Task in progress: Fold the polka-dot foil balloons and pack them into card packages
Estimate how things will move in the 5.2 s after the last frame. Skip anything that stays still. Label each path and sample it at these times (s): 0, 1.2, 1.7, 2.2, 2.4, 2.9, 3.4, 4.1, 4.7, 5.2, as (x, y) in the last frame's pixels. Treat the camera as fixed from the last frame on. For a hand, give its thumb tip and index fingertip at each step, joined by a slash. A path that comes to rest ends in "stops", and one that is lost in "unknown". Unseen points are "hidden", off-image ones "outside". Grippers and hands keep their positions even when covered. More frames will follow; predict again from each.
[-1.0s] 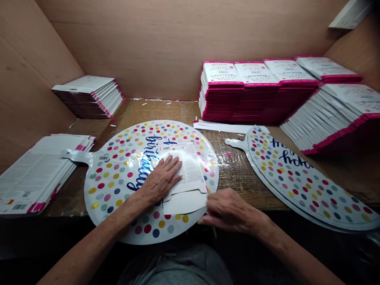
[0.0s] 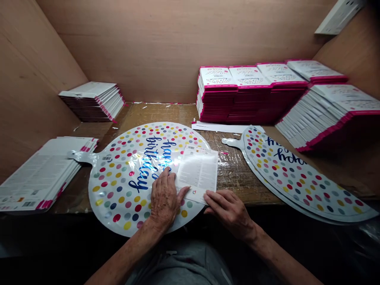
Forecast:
white and pink card package: (197, 174) (94, 101) (85, 90) stops
polka-dot birthday foil balloon: (151, 173) (151, 173) (151, 173) (158, 178) (157, 178) (162, 181) (175, 179) (176, 178) (170, 143) (172, 143)
left hand: (187, 186)/(176, 177) (73, 107)/(69, 112) (92, 165)/(83, 178) (95, 187)/(96, 201) (77, 172)/(87, 179) (107, 179)/(106, 182) (145, 200)/(135, 209) (154, 206)/(131, 237) (143, 159)/(143, 173) (146, 148)/(138, 142)

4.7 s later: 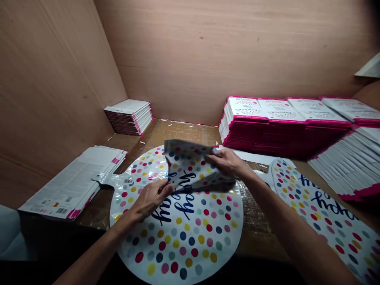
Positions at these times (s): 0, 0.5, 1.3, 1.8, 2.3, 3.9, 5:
polka-dot birthday foil balloon: (196, 166) (196, 165) (211, 170) (182, 206) (179, 181) (174, 178) (192, 216)
left hand: (172, 183)/(168, 195) (172, 168)/(165, 160) (186, 173)/(178, 163) (175, 196)/(172, 200) (160, 193)/(159, 189) (163, 183)/(158, 179) (91, 191)/(86, 199)
right hand: (209, 158)/(217, 167) (225, 165)/(232, 175) (212, 188)/(211, 187) (202, 209)/(191, 194) (195, 179)/(199, 186) (182, 168)/(187, 167) (189, 196)/(196, 204)

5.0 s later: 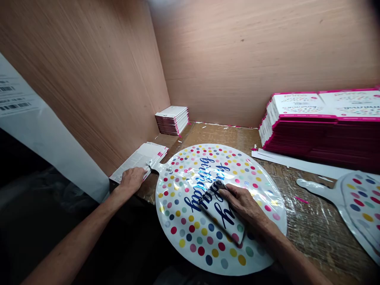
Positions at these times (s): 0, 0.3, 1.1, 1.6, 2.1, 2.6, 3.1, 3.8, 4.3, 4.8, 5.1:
polka-dot birthday foil balloon: (223, 212) (224, 212) (240, 232) (235, 227) (211, 207) (215, 200) (216, 194) (214, 223) hidden hidden hidden
white and pink card package: (139, 162) (142, 160) (189, 189) (202, 182) (192, 168) (196, 162) (194, 165) (209, 178) (222, 193) (233, 205) (232, 204)
left hand: (146, 172)/(142, 177) (143, 168)/(137, 174) (197, 194)/(203, 182) (202, 195)/(203, 187) (193, 184)/(193, 191) (200, 180)/(201, 185) (203, 183)/(200, 182) (203, 186)/(231, 187) (205, 183)/(199, 193) (235, 199)/(239, 191) (234, 199)/(238, 189)
right hand: (221, 191)/(228, 201) (220, 190)/(226, 200) (235, 211)/(243, 221) (227, 205)/(234, 213) (213, 189)/(216, 176) (215, 178)/(220, 184) (218, 213)/(224, 186) (213, 206)/(203, 192) (222, 233)/(214, 219) (245, 225)/(241, 223) (231, 218)/(237, 221)

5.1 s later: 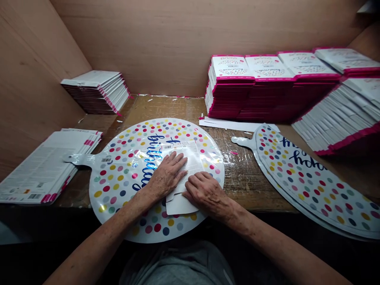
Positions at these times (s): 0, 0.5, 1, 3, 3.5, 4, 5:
white and pink card package: (182, 177) (193, 176) (191, 169) (86, 80) stops
polka-dot birthday foil balloon: (156, 176) (156, 176) (156, 176) (156, 176) (149, 174) (155, 175) (164, 176)
left hand: (183, 171)/(187, 161) (196, 172)/(199, 163) (186, 202)/(187, 201) (74, 108)/(72, 110) (113, 210)/(123, 233) (99, 191)/(102, 212) (105, 160)/(104, 167)
right hand: (181, 190)/(187, 190) (213, 221)/(215, 206) (207, 199)/(205, 200) unknown

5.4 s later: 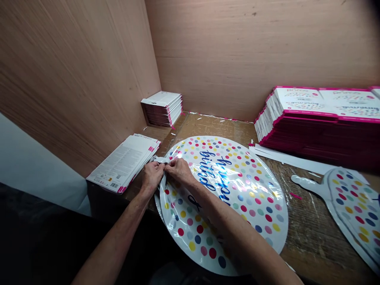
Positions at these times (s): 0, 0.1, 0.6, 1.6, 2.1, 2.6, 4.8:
polka-dot birthday foil balloon: (223, 200) (221, 200) (226, 195) (236, 198) (243, 201) (238, 199) (248, 169)
left hand: (163, 166)/(163, 170) (161, 166)/(163, 170) (193, 234)/(189, 227) (219, 235)/(203, 249) (242, 226)/(210, 237) (238, 206)/(230, 177) (222, 175)/(214, 175)
right hand: (166, 168)/(166, 174) (169, 167)/(167, 172) (240, 174)/(245, 181) (229, 184)/(223, 180) (243, 225)/(235, 212) (296, 216)/(300, 201) unknown

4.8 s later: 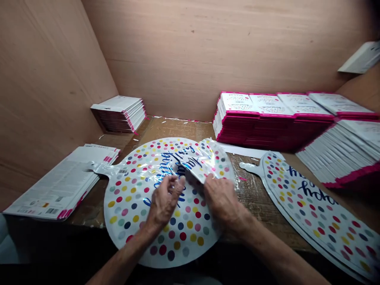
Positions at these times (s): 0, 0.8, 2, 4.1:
polka-dot birthday foil balloon: (208, 166) (179, 178) (174, 177) (195, 203)
left hand: (181, 176)/(178, 177) (158, 199)/(161, 189) (152, 180)/(166, 172) unknown

